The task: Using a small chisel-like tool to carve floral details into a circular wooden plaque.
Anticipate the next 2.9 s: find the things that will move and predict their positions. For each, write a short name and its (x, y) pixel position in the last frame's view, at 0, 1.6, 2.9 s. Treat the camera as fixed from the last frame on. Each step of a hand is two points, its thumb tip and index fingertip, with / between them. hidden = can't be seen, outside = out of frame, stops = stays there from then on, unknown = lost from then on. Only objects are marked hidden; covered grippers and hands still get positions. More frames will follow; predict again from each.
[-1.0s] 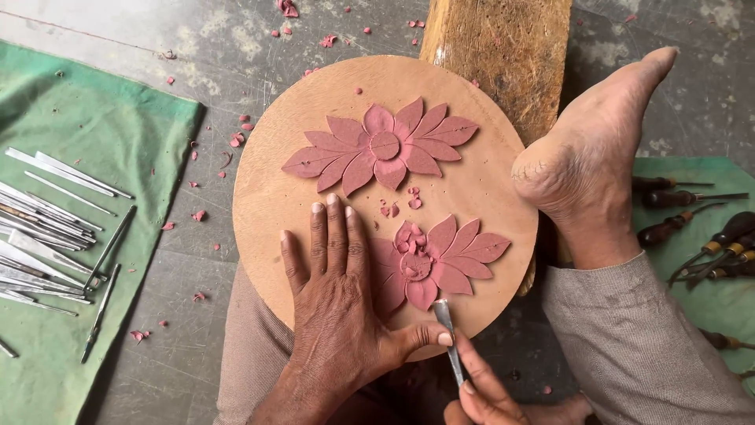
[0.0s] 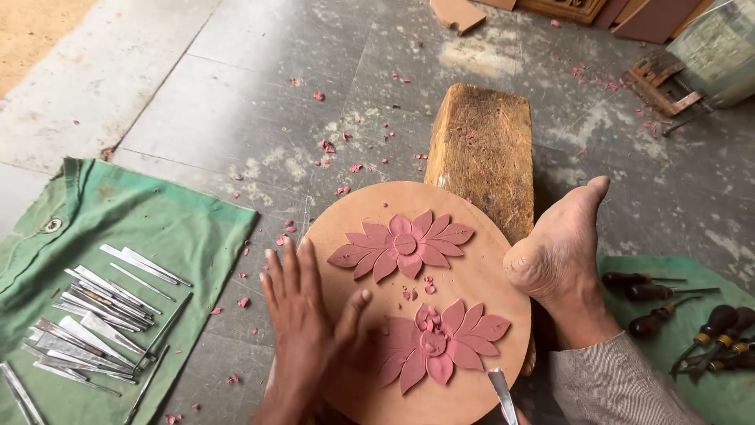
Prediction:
round wooden plaque with pink flowers: (410, 302) (415, 366) (421, 354)
small metal carving chisel: (505, 399) (469, 412) (445, 417)
left hand: (368, 292)/(308, 239) (427, 381)/(326, 278) (435, 369)/(337, 282)
right hand: (536, 422)/(538, 384) outside/(469, 417) outside/(449, 422)

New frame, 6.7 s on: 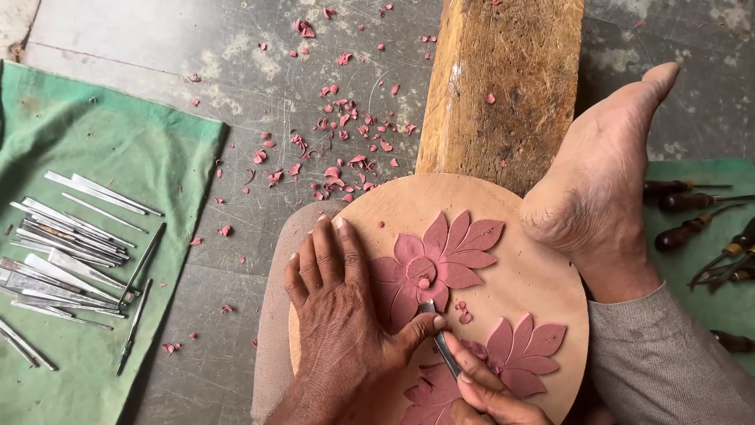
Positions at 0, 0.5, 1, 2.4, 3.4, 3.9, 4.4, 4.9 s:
round wooden plaque with pink flowers: (439, 321) (440, 318) (440, 313) (444, 315) (448, 317) (451, 317) (447, 319) (425, 304)
small metal carving chisel: hidden hidden (443, 342) (453, 348) (452, 348) (449, 333) (445, 346) (480, 314)
left hand: (444, 320)/(336, 226) (439, 303)/(336, 221) (440, 307)/(337, 218) (448, 315)/(345, 209) (449, 311)/(348, 213) (415, 276)/(352, 215) (450, 311)/(348, 215) (392, 244)/(331, 186)

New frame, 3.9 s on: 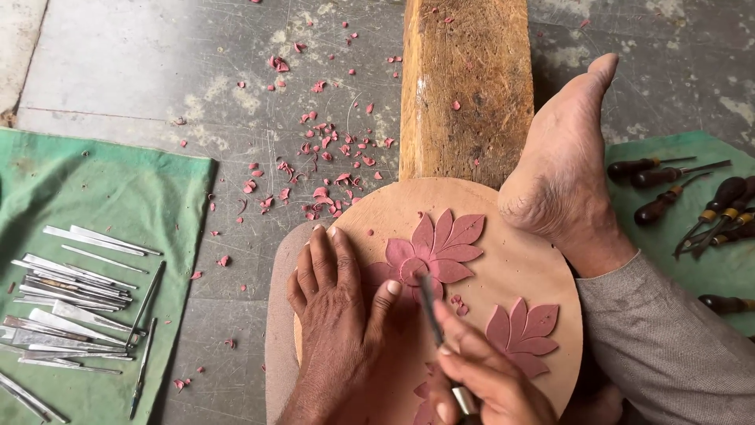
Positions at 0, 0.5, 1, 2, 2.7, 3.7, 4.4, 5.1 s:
round wooden plaque with pink flowers: (436, 321) (431, 323) (410, 312) (387, 301) (384, 302) (381, 301) stops
small metal carving chisel: (440, 339) (440, 353) (464, 315) (436, 334) (429, 320) (432, 329) (443, 336) (432, 312)
left hand: (398, 287)/(332, 236) (434, 316)/(328, 237) (372, 259)/(310, 212) (412, 293)/(292, 217) (405, 274)/(288, 223) (407, 286)/(284, 223) (408, 290)/(287, 224) (396, 267)/(285, 223)
right hand: (453, 358)/(440, 317) (451, 370)/(434, 335) (477, 349)/(459, 296) (454, 371)/(432, 336) (445, 339)/(417, 303) (449, 359)/(427, 319) (459, 372)/(440, 335) (441, 329)/(415, 302)

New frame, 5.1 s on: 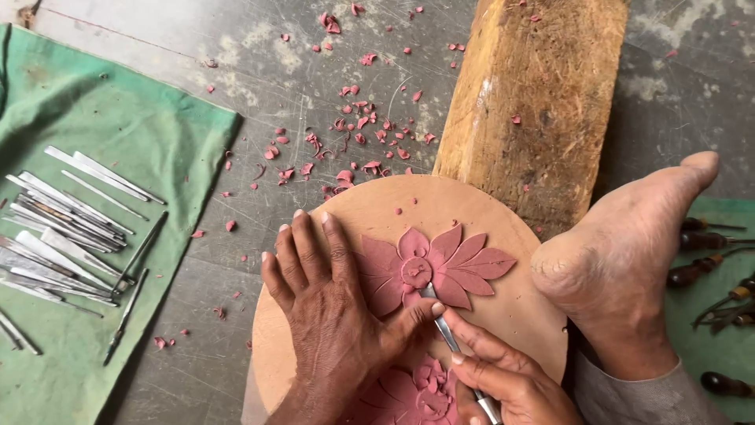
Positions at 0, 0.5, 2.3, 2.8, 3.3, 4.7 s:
small metal carving chisel: (454, 345) (456, 351) hidden (454, 355) (480, 342) (456, 351)
left hand: (434, 299)/(320, 219) (444, 319)/(318, 223) (433, 302)/(321, 220) (440, 325)/(321, 224) (435, 324)/(320, 218) (442, 325)/(322, 220)
right hand: (462, 368)/(436, 327) (475, 377)/(450, 338) unknown

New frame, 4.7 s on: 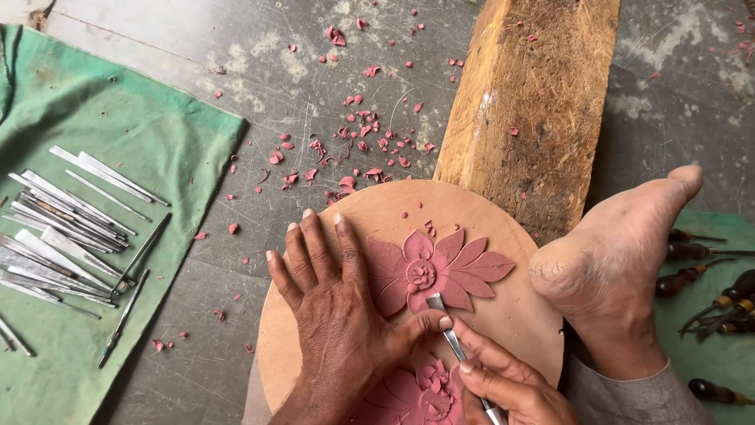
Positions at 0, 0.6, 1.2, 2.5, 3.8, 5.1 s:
small metal carving chisel: (459, 351) (467, 339) (461, 352) (458, 371) (448, 371) (434, 348)
left hand: (449, 322)/(335, 219) (418, 279)/(335, 218) (450, 326)/(334, 221) (458, 355)/(333, 233) (457, 344)/(335, 228) (440, 311)/(333, 227)
right hand: (471, 373)/(448, 336) (487, 363)/(455, 313) (471, 377)/(445, 330) (471, 410)/(452, 359) (459, 408)/(437, 362) (443, 376)/(431, 330)

